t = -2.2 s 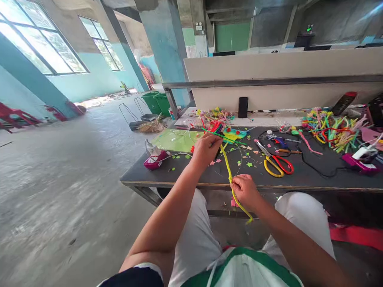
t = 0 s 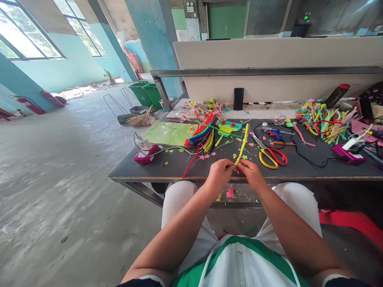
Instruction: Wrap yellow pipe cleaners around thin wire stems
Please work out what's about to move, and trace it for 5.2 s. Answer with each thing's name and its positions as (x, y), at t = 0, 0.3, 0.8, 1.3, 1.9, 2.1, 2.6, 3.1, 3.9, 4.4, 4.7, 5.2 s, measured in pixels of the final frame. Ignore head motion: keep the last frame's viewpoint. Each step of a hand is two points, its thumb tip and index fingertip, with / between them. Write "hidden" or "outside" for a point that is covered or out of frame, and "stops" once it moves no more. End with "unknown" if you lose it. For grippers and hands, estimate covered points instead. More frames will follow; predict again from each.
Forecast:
yellow pipe cleaner with thin wire stems: (241, 154) (247, 152) (248, 154) (249, 155) (248, 159) (248, 159) (249, 159) (244, 148) (247, 154) (247, 160) (246, 161) (233, 151)
left hand: (233, 167)/(236, 169) (234, 167)/(236, 169) (237, 169)/(240, 172) (241, 169)/(240, 173) (245, 172)/(244, 178) (245, 173)/(245, 176) (247, 174)/(244, 177) (236, 165)/(238, 167) (241, 166)/(241, 171) (244, 171)/(243, 175) (244, 173)/(244, 176) (233, 159)/(233, 162)
right hand: (238, 164)/(237, 170) (238, 163)/(239, 165) (241, 162)/(242, 167) (243, 163)/(243, 167) (245, 166)/(245, 167) (245, 166)/(245, 167) (247, 167)/(247, 170) (241, 162)/(242, 161) (242, 162)/(244, 165) (244, 164)/(245, 167) (245, 165)/(245, 167) (243, 159)/(241, 158)

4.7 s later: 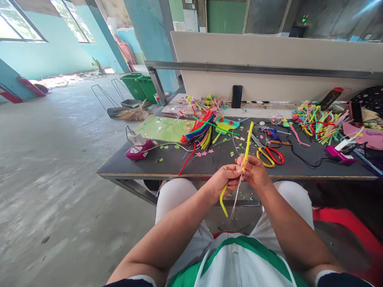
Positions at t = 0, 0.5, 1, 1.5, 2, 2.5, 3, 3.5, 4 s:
yellow pipe cleaner with thin wire stems: (245, 159) (232, 149) (250, 150) (250, 151) (249, 154) (248, 155) (244, 149) (244, 152) (243, 153)
left hand: (243, 171)/(242, 174) (232, 157)/(231, 160) (237, 166)/(241, 167) (238, 166)/(239, 168) (240, 166)/(239, 171) (242, 169)/(240, 174) (235, 166)/(237, 170) (239, 167)/(238, 172) (240, 167)/(238, 171)
right hand: (244, 163)/(243, 165) (242, 157)/(240, 156) (240, 158)/(241, 163) (240, 159)/(241, 165) (242, 162)/(241, 164) (243, 163)/(241, 166) (237, 159)/(239, 162) (239, 160)/(239, 164) (240, 161)/(239, 164)

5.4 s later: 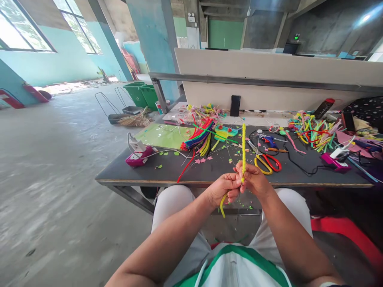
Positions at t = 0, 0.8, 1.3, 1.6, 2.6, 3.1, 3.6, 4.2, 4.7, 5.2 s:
yellow pipe cleaner with thin wire stems: (244, 166) (243, 155) (242, 158) (241, 161) (244, 166) (242, 166) (236, 161) (239, 160) (242, 158) (244, 160)
left hand: (242, 182)/(243, 185) (235, 175)/(236, 179) (238, 173)/(237, 179) (239, 175)/(238, 178) (243, 178)/(238, 181) (242, 177)/(237, 179) (238, 173)/(234, 175) (239, 174)/(238, 177) (239, 174)/(238, 180) (239, 175)/(238, 181)
right hand: (243, 173)/(242, 178) (238, 166)/(235, 168) (238, 166)/(237, 169) (238, 167)/(236, 170) (267, 154)/(264, 161) (267, 153)/(261, 158) (237, 166)/(235, 165) (236, 168)/(237, 172) stops

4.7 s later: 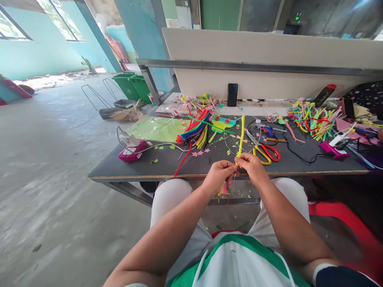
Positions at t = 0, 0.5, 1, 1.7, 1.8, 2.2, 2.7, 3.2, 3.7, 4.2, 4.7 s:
yellow pipe cleaner with thin wire stems: (240, 149) (243, 150) (245, 156) (241, 148) (242, 148) (240, 148) (238, 146) (242, 146) (240, 147) (237, 149) (231, 148)
left hand: (238, 166)/(237, 171) (238, 167)/(237, 173) (242, 172)/(240, 177) (233, 164)/(235, 167) (234, 164)/(235, 167) (235, 163)/(233, 167) (232, 163)/(232, 165) (233, 166)/(234, 169) (233, 165)/(232, 171) stops
right hand: (235, 158)/(237, 163) (237, 160)/(238, 165) (242, 164)/(242, 167) (235, 158)/(236, 160) (235, 158)/(236, 162) (235, 159)/(236, 164) stops

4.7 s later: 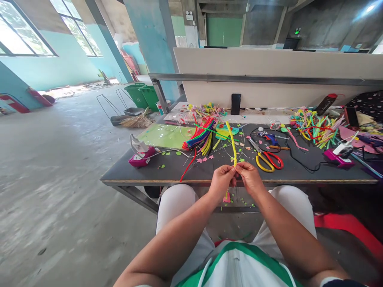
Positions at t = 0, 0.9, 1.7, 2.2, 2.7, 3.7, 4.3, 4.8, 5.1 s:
yellow pipe cleaner with thin wire stems: (235, 155) (235, 161) (230, 165) (229, 166) (224, 170) (240, 152) (241, 155) (247, 154) (249, 156)
left hand: (237, 169)/(236, 174) (219, 157)/(222, 154) (199, 147)/(200, 141) (199, 148)/(200, 142) (199, 147)/(198, 139) (238, 170)/(236, 165) (239, 170)/(238, 173) (241, 172)/(242, 174) (244, 174)/(242, 177)
right hand: (236, 166)/(236, 168) (235, 167)/(233, 170) (232, 171)/(231, 174) (232, 171)/(231, 175) (229, 175)/(228, 179) (240, 163)/(238, 167) (239, 163)/(239, 163) (242, 162)/(244, 167) (244, 165)/(244, 169)

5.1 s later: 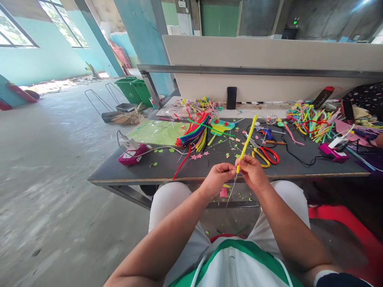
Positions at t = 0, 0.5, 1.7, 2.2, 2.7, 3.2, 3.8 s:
left hand: (238, 171)/(236, 174) (242, 180)/(241, 184) (232, 167)/(234, 171) (231, 167)/(234, 170) (236, 172)/(234, 176) (236, 168)/(232, 172) (231, 171)/(234, 175)
right hand: (238, 161)/(238, 165) (243, 166)/(243, 173) (233, 159)/(235, 162) (235, 160)/(237, 163) (238, 164)/(238, 166) (236, 161)/(235, 162) (235, 161)/(237, 167)

